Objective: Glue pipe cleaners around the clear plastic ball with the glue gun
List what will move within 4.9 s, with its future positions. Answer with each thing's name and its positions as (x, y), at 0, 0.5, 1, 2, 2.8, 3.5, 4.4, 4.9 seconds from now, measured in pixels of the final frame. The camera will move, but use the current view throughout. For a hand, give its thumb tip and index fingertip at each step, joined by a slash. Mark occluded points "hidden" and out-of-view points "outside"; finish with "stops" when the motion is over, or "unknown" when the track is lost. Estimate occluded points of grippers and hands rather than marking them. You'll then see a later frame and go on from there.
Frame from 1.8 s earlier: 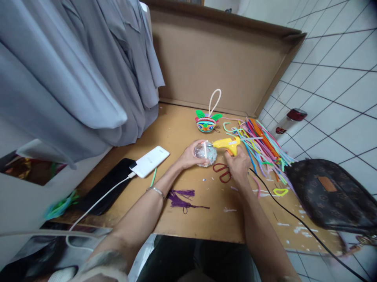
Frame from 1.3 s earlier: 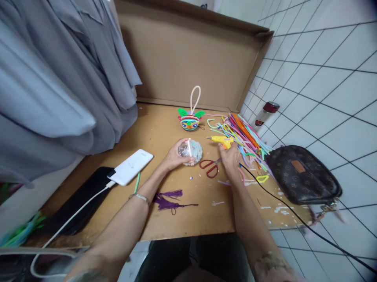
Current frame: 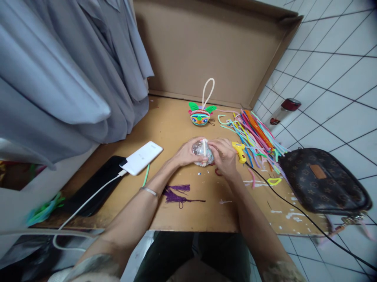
left hand: (207, 160)/(205, 140) (207, 160)/(205, 139) (207, 160)/(205, 139) (208, 160)/(205, 138) (208, 173)/(208, 141) (207, 163)/(207, 142) stops
right hand: (211, 146)/(205, 146) (209, 147)/(204, 149) (209, 149)/(205, 150) (209, 152)/(204, 152) (211, 154)/(204, 149) stops

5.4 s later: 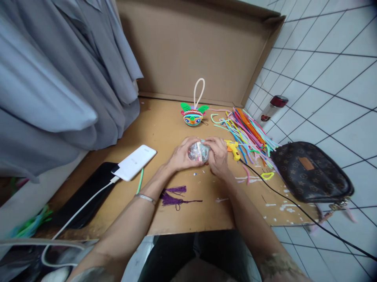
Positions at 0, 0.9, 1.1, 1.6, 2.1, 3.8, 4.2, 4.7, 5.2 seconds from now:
bunch of pastel pipe cleaners: hidden hidden hidden hidden hidden hidden (257, 109) (241, 121) (242, 119)
right hand: (210, 149)/(199, 145) (225, 134)/(218, 128) (245, 125)/(241, 122) unknown

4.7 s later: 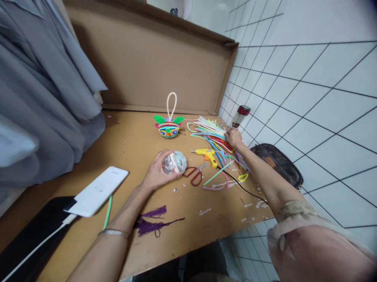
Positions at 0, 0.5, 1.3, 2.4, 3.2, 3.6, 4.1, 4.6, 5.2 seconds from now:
clear plastic ball: (175, 163) (175, 163) (174, 163) (174, 163) (175, 164) (171, 160) (169, 158) (167, 159) (173, 156)
yellow glue gun: (208, 154) (208, 154) (208, 154) (208, 154) (208, 154) (208, 154) (208, 154) (203, 153) (205, 145)
peach pipe cleaner: hidden hidden (227, 125) (232, 117) (243, 106) (197, 198) (192, 195) (183, 205) (183, 205)
left hand: (179, 172)/(173, 154) (180, 172)/(174, 154) (179, 172)/(173, 153) (179, 172)/(173, 153) (180, 173)/(174, 153) (176, 169)/(169, 150) (173, 166)/(165, 149) (173, 165)/(164, 148) (177, 165)/(170, 147)
right hand: (225, 133)/(225, 135) (225, 136)/(224, 136) (237, 135)/(236, 135) (230, 136)/(229, 136) (242, 108)/(238, 107) (186, 165)/(183, 164) (186, 168)/(180, 167) (201, 154)/(210, 153) (204, 150)/(210, 147)

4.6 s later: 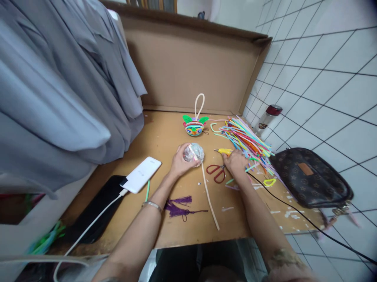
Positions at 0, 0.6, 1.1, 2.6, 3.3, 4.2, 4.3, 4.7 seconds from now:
clear plastic ball: (194, 154) (199, 152) (200, 155) stops
yellow glue gun: (227, 152) (230, 144) (221, 144) stops
left hand: (198, 161)/(192, 144) (202, 161)/(196, 144) (205, 163)/(200, 146) (207, 164)/(202, 147) stops
right hand: (224, 153)/(234, 153) (228, 149)/(234, 147) (221, 151)/(227, 146) (221, 151)/(225, 147) stops

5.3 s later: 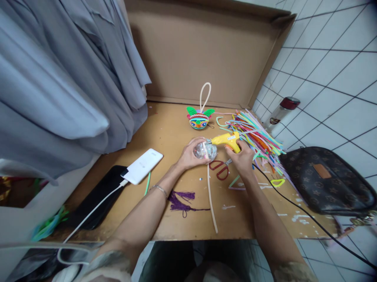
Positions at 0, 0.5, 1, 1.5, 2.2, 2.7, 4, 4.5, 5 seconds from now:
clear plastic ball: (206, 151) (206, 151) (206, 152) (206, 151) (206, 152) (205, 151) (206, 150) (196, 142) (196, 142)
yellow glue gun: (228, 140) (227, 140) (227, 138) (228, 138) (227, 139) (227, 138) (237, 138) (236, 149) (236, 151)
left hand: (211, 161)/(207, 142) (210, 161)/(207, 142) (211, 162)/(207, 142) (211, 162)/(207, 143) (210, 161)/(207, 143) (210, 162)/(207, 143) (210, 161)/(207, 143) (203, 147)/(193, 133) (203, 148)/(194, 133)
right hand: (227, 146)/(232, 147) (226, 147)/(232, 149) (227, 146)/(232, 147) (228, 145)/(233, 145) (228, 146)/(233, 146) (229, 145)/(233, 145) (235, 143)/(239, 145) (234, 151)/(241, 150) (209, 163)/(205, 161)

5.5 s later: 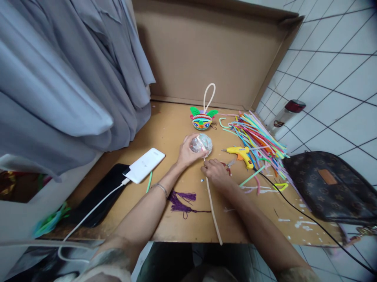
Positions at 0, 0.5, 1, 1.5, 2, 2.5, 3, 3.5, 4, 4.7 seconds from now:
clear plastic ball: (201, 145) (203, 146) (204, 148) stops
peach pipe cleaner: (210, 197) (194, 193) (240, 182) (250, 180) (259, 172) (225, 194) (215, 196) (210, 199) (208, 200) (205, 200)
left hand: (207, 152)/(200, 136) (208, 154)/(203, 138) (209, 156)/(204, 139) (211, 159)/(207, 141) (212, 160)/(209, 142) (213, 161)/(210, 144) (211, 160)/(210, 143) stops
right hand: (205, 171)/(204, 172) (208, 167)/(202, 171) (221, 153)/(215, 147) (226, 157)/(218, 152) (224, 150)/(218, 150) (219, 157)/(214, 156) (213, 155)/(209, 155) (212, 155)/(207, 154) stops

